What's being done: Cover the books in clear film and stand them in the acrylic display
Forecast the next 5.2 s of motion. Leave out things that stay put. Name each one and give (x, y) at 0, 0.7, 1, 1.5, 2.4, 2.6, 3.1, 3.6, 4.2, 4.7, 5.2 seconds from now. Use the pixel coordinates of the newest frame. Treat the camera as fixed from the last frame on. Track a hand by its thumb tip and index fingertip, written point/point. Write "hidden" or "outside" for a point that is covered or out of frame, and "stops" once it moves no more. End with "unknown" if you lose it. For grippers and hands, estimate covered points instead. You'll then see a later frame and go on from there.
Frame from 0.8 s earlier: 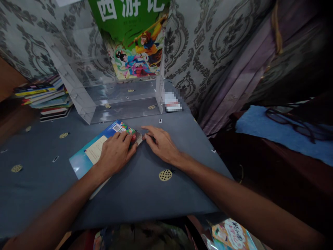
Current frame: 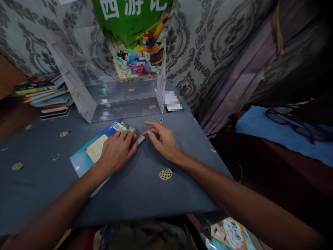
right hand: (148, 131)/(142, 124) (149, 132)/(142, 125) (148, 132)/(142, 125) (149, 132)/(141, 126) (146, 136)/(139, 133) (147, 136)/(140, 135) (147, 137)/(139, 137) (147, 141)/(141, 143) (148, 141)/(138, 140) (143, 139)/(138, 140) (142, 137)/(141, 137)

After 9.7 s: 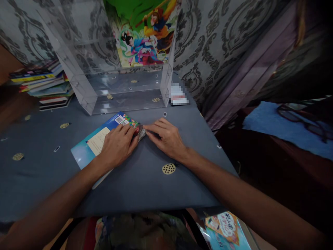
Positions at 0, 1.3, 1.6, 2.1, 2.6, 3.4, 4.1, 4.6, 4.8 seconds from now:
blue children's paperback book: (105, 145) (106, 145) (105, 145) (106, 145) (106, 145) (106, 145) (106, 147) (107, 147) (107, 157)
left hand: (139, 135)/(135, 133) (138, 135)/(135, 133) (138, 135)/(135, 133) (138, 135)/(136, 133) (139, 137)/(135, 134) (141, 140)/(142, 131) (121, 135)/(124, 127) (104, 137)/(106, 128) (102, 146)/(104, 137)
right hand: (147, 131)/(141, 129) (146, 132)/(142, 132) (146, 133)/(142, 134) (146, 134)/(143, 135) (146, 140)/(145, 141) (152, 134)/(144, 130) (152, 139)/(144, 134) (144, 142)/(136, 135) (139, 157)/(135, 139)

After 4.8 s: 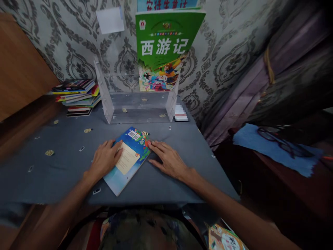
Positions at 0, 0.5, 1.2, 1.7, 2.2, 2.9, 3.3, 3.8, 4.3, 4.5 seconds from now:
blue children's paperback book: (124, 158) (116, 203) (112, 212) (115, 152) (137, 139) (137, 151) stops
left hand: (120, 149)/(121, 142) (112, 185)/(116, 171) (86, 189)/(104, 191) (107, 169)/(114, 162) (123, 130)/(124, 124) (136, 154)/(138, 151) (146, 177)/(155, 170) (156, 174)/(157, 172) (157, 170)/(157, 168) (158, 164)/(159, 158)
right hand: (150, 160)/(147, 145) (148, 203)/(147, 185) (153, 182)/(147, 172) (157, 147)/(155, 152) (153, 154)/(157, 165) (151, 170)/(152, 167) (153, 176)/(151, 161) (149, 149)/(146, 141) (144, 142)/(146, 128) (144, 142)/(146, 128)

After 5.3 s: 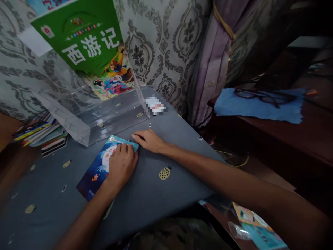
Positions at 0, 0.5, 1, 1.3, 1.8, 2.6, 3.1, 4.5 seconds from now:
right hand: (132, 136)/(137, 144) (135, 129)/(134, 137) (134, 130)/(135, 138) (134, 134)/(139, 143) (134, 133)/(139, 143) (134, 131)/(138, 141) (133, 133)/(138, 143) (133, 144)/(137, 146)

